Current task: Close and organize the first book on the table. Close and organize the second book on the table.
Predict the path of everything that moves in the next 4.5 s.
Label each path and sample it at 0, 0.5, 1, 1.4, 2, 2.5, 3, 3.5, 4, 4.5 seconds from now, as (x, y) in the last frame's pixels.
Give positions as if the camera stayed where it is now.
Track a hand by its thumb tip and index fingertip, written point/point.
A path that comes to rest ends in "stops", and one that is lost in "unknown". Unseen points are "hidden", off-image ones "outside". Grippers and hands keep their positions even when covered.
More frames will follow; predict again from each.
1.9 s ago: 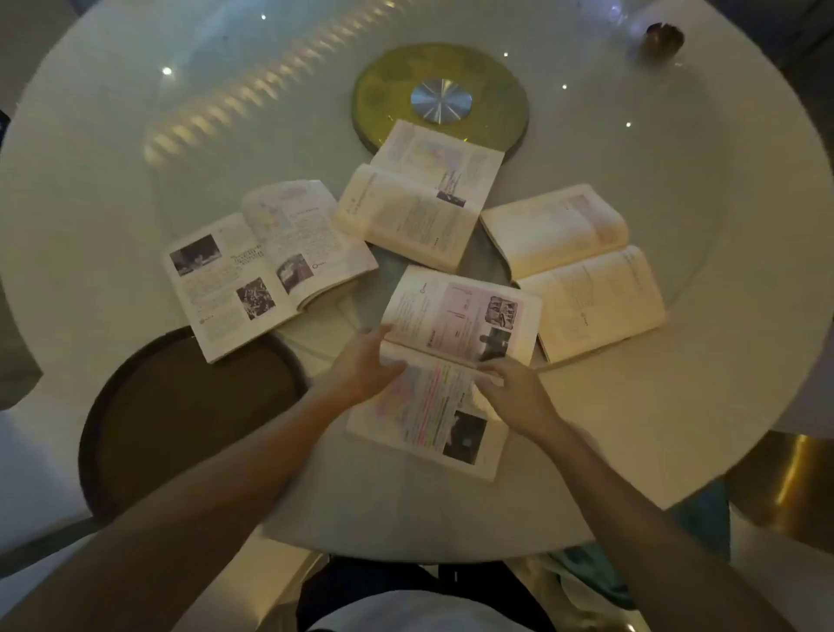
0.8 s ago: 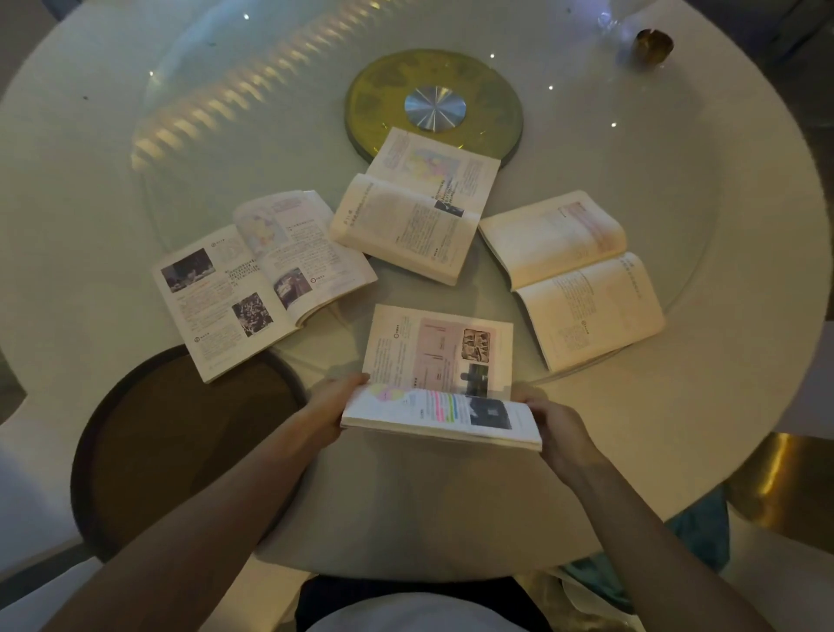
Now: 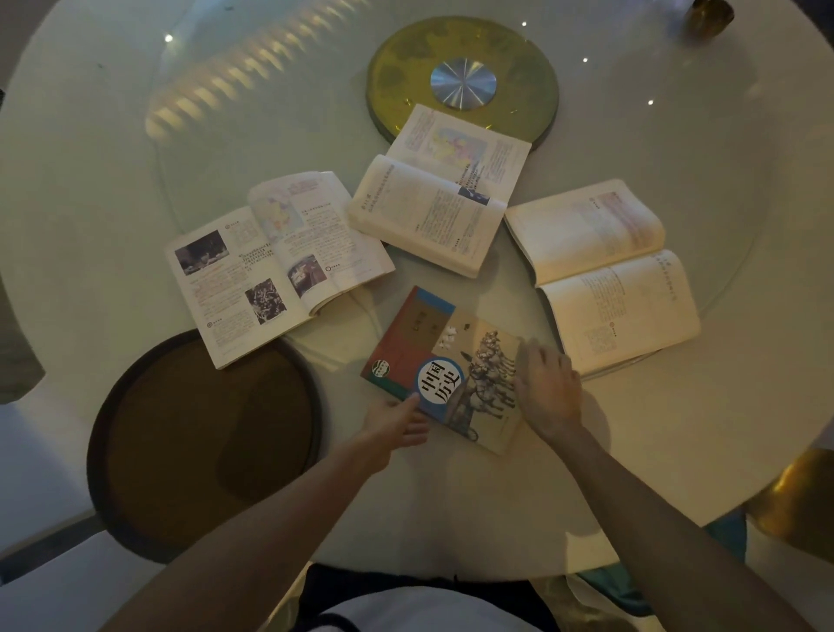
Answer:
world history book with tan and red cover: (602, 274) (602, 274) (602, 274) (599, 272) (613, 315) (582, 280) (587, 301) (618, 286) (549, 297) (456, 372)
left hand: (418, 396)/(420, 410) (401, 358)/(403, 354) (534, 341)/(514, 337) (574, 324)/(568, 332) (559, 325)/(548, 337) (574, 317)/(547, 302) (583, 363)/(561, 311) (585, 311)/(585, 299) (512, 327)/(520, 319) (419, 387)/(413, 381)
right hand: (514, 379)/(528, 346) (500, 403)/(509, 408) (632, 340)/(646, 337) (688, 307)/(686, 302) (717, 320)/(696, 323) (654, 280)/(652, 286) (663, 321)/(669, 325) (708, 262)/(683, 282) (596, 321)/(594, 327) (502, 381)/(495, 379)

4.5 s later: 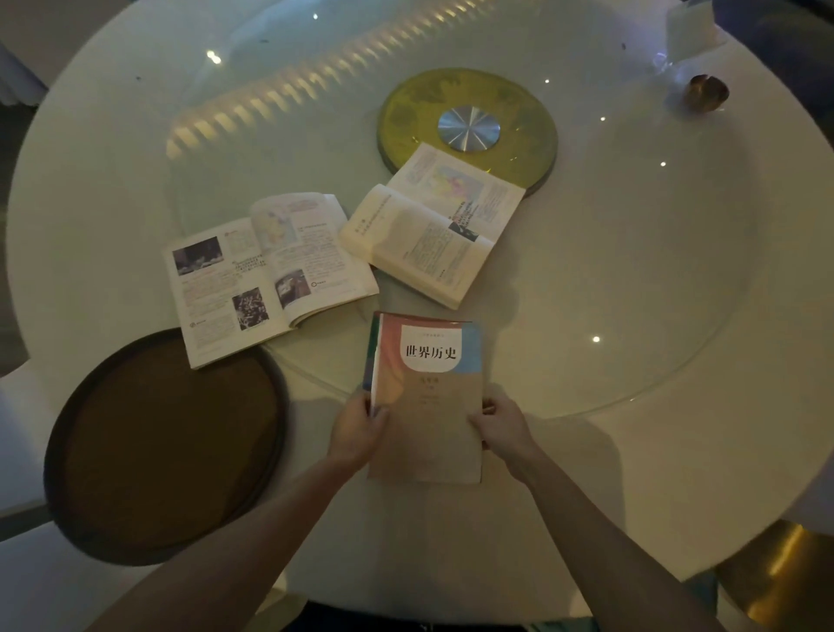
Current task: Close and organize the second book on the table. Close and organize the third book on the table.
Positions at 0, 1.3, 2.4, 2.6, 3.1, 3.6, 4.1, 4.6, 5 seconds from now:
Chinese history textbook with golden cover: (433, 224) (435, 220) (558, 341) (573, 345) (557, 343) (564, 366) (543, 381) (425, 392) (417, 396)
left hand: (387, 409)/(382, 403) (376, 223)/(353, 210) (486, 318)/(478, 321) (506, 298)/(508, 310) (547, 367)/(536, 374) (536, 366)/(531, 371) (495, 361)/(493, 362) (373, 389)/(375, 388) (363, 399)/(368, 388)
right hand: (469, 412)/(463, 410) (470, 274)/(467, 278) (635, 393)/(637, 380) (649, 386)/(633, 380) (630, 350)/(642, 339) (618, 405)/(619, 413) (585, 412)/(575, 409) (474, 408)/(469, 413) (473, 405)/(468, 410)

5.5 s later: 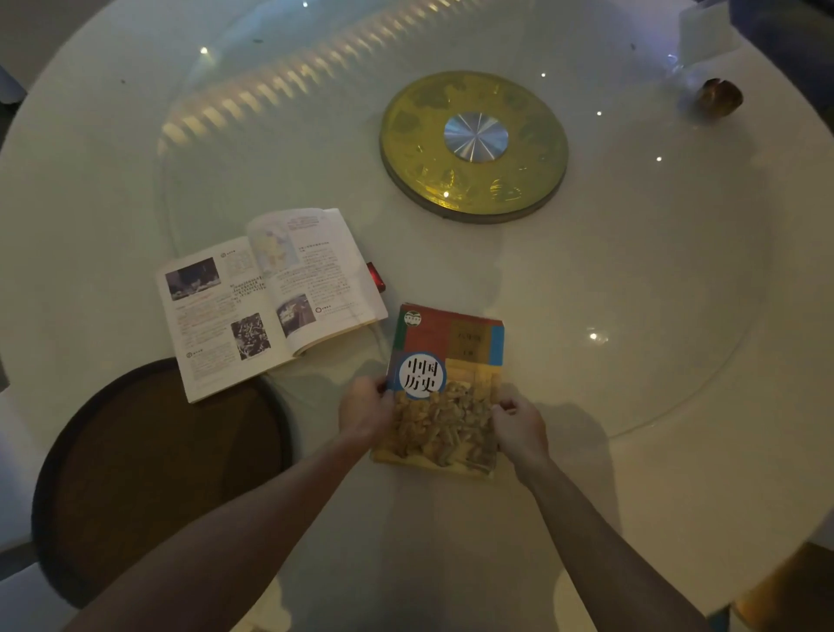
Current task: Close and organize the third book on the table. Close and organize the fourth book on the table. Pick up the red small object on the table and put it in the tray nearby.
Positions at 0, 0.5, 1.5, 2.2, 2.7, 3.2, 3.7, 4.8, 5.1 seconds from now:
Chinese history textbook with golden cover: (440, 390) (438, 370) (438, 370) (438, 370) (438, 370) (438, 370) hidden hidden hidden
world history textbook with blue-green picture cover: (270, 301) (270, 301) (204, 315) (221, 292) (311, 318) (424, 333) (449, 374) (414, 377) (414, 377)
small red box: (375, 278) (375, 278) (375, 278) (375, 278) (375, 278) (375, 278) (375, 278) (353, 287) (310, 308)
left hand: (391, 386)/(399, 379) (303, 330)/(302, 327) (160, 354)/(187, 366) (233, 329)/(236, 304) (285, 361)/(283, 355) (381, 352)/(379, 353) (401, 381)/(392, 375) (328, 308)/(336, 292) (277, 318)/(278, 322)
right hand: (496, 403)/(492, 411) (422, 317)/(431, 307) (220, 352)/(227, 339) (221, 274)/(250, 271) (333, 330)/(319, 306) (466, 360)/(462, 344) (498, 384)/(498, 389) (375, 302)/(365, 287) (325, 310)/(313, 303)

